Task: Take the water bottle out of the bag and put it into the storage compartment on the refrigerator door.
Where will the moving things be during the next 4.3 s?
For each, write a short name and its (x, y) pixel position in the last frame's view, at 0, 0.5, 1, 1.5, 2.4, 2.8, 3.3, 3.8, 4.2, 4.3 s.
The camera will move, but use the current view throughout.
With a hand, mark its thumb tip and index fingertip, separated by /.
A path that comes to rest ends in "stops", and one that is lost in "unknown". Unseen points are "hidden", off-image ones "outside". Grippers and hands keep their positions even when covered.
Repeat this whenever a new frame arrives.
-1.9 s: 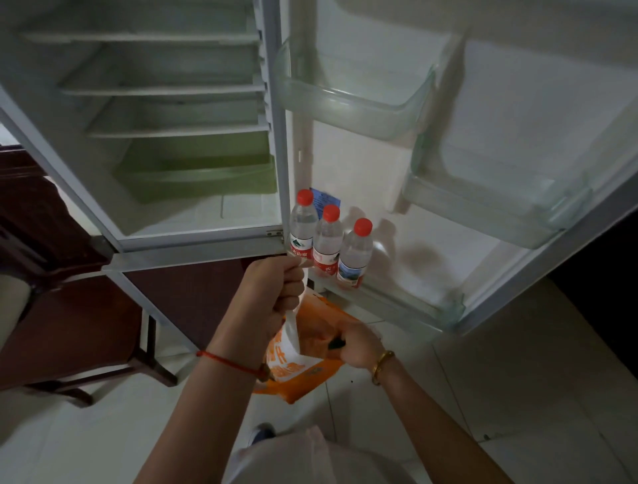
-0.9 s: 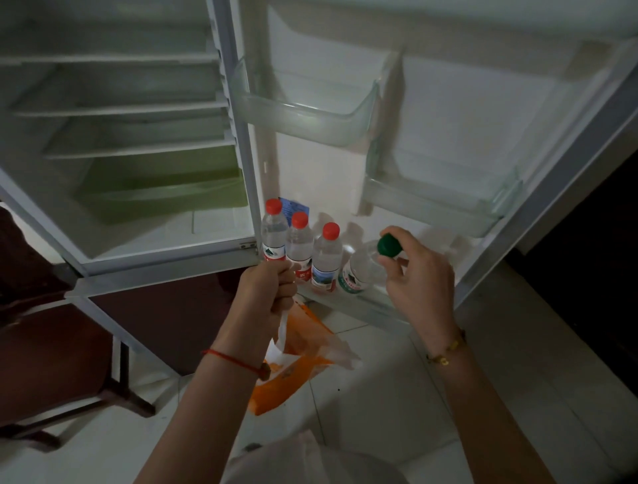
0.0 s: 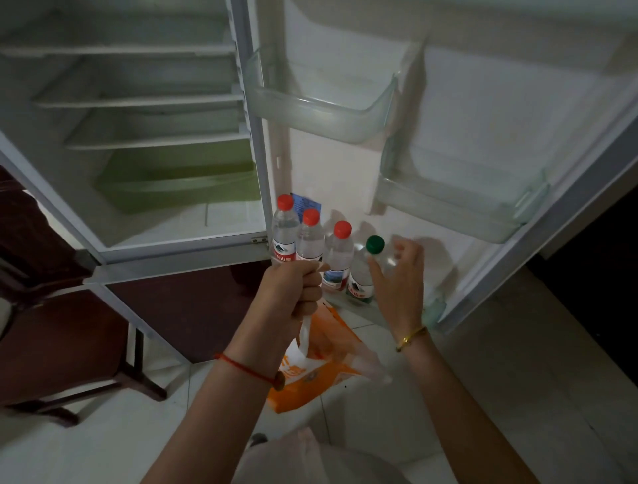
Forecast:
white-capped water bottle: hidden hidden hidden hidden (355, 341) (396, 304) (414, 288) (399, 284) stops
orange and white plastic bag: (321, 357) (308, 358) (313, 360) (321, 361) (337, 347) (331, 351) (347, 347) (355, 350) (336, 348) (333, 349)
left hand: (317, 266)/(329, 265) (316, 266)/(331, 265) (316, 268)/(332, 266) (327, 272)/(341, 278) (328, 264)/(341, 263) (339, 266)/(352, 263) (348, 269)/(358, 267) (350, 266)/(361, 265) (336, 268)/(352, 267) (332, 269)/(344, 273)
right hand: (371, 254)/(389, 245) (327, 357)/(324, 357) (332, 352)/(342, 348) (343, 361)/(361, 347) (360, 330)/(362, 322) (412, 293)/(424, 280) (433, 283)/(433, 267) (410, 274)/(407, 257) (409, 270)/(410, 248) (410, 265)/(414, 243)

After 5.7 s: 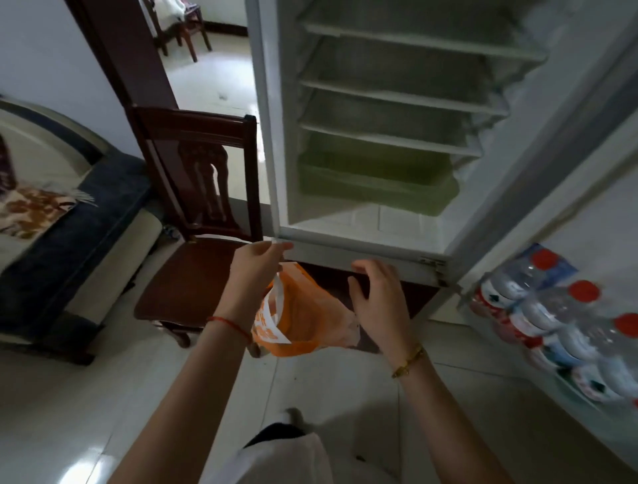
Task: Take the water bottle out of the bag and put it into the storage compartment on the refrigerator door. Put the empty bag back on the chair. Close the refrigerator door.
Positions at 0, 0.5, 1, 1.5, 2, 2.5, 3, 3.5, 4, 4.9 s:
orange and white plastic bag: (301, 314) (228, 281) (230, 264) (241, 265) stops
upper refrigerator door: (588, 259) (588, 259) (588, 259) (588, 259) (588, 259) (588, 259) (588, 259) (588, 259) outside outside
left hand: (279, 242)/(292, 243) (208, 208)/(217, 214) (195, 202)/(186, 188) (245, 191)/(247, 172) (339, 230)/(347, 202) (561, 333)/(579, 296) outside outside outside outside
right hand: (350, 279)/(352, 268) (277, 232)/(280, 221) (277, 225)/(280, 215) (300, 222)/(306, 209) (398, 266)/(409, 249) outside outside outside outside outside

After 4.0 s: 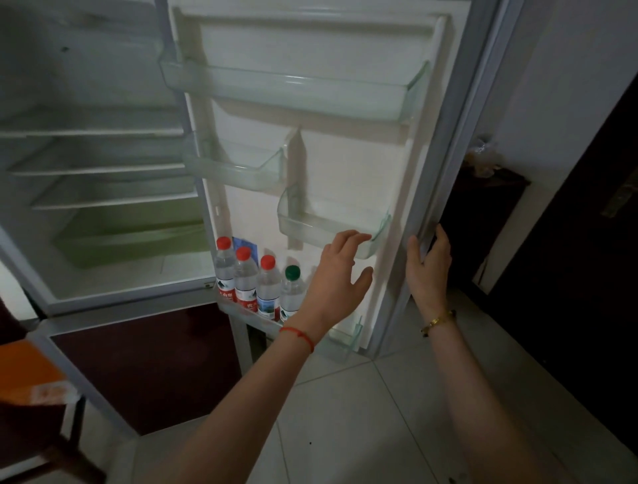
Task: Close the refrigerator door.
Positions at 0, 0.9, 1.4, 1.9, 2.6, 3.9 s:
upper refrigerator door: (319, 175) (294, 209) (244, 222) (125, 210) (110, 162) (119, 136)
left hand: (369, 269)/(370, 237) (229, 355)/(238, 311) (94, 475)/(104, 409) outside outside outside
right hand: (411, 237)/(437, 226) (343, 329)/(373, 303) (185, 420)/(213, 379) outside outside outside

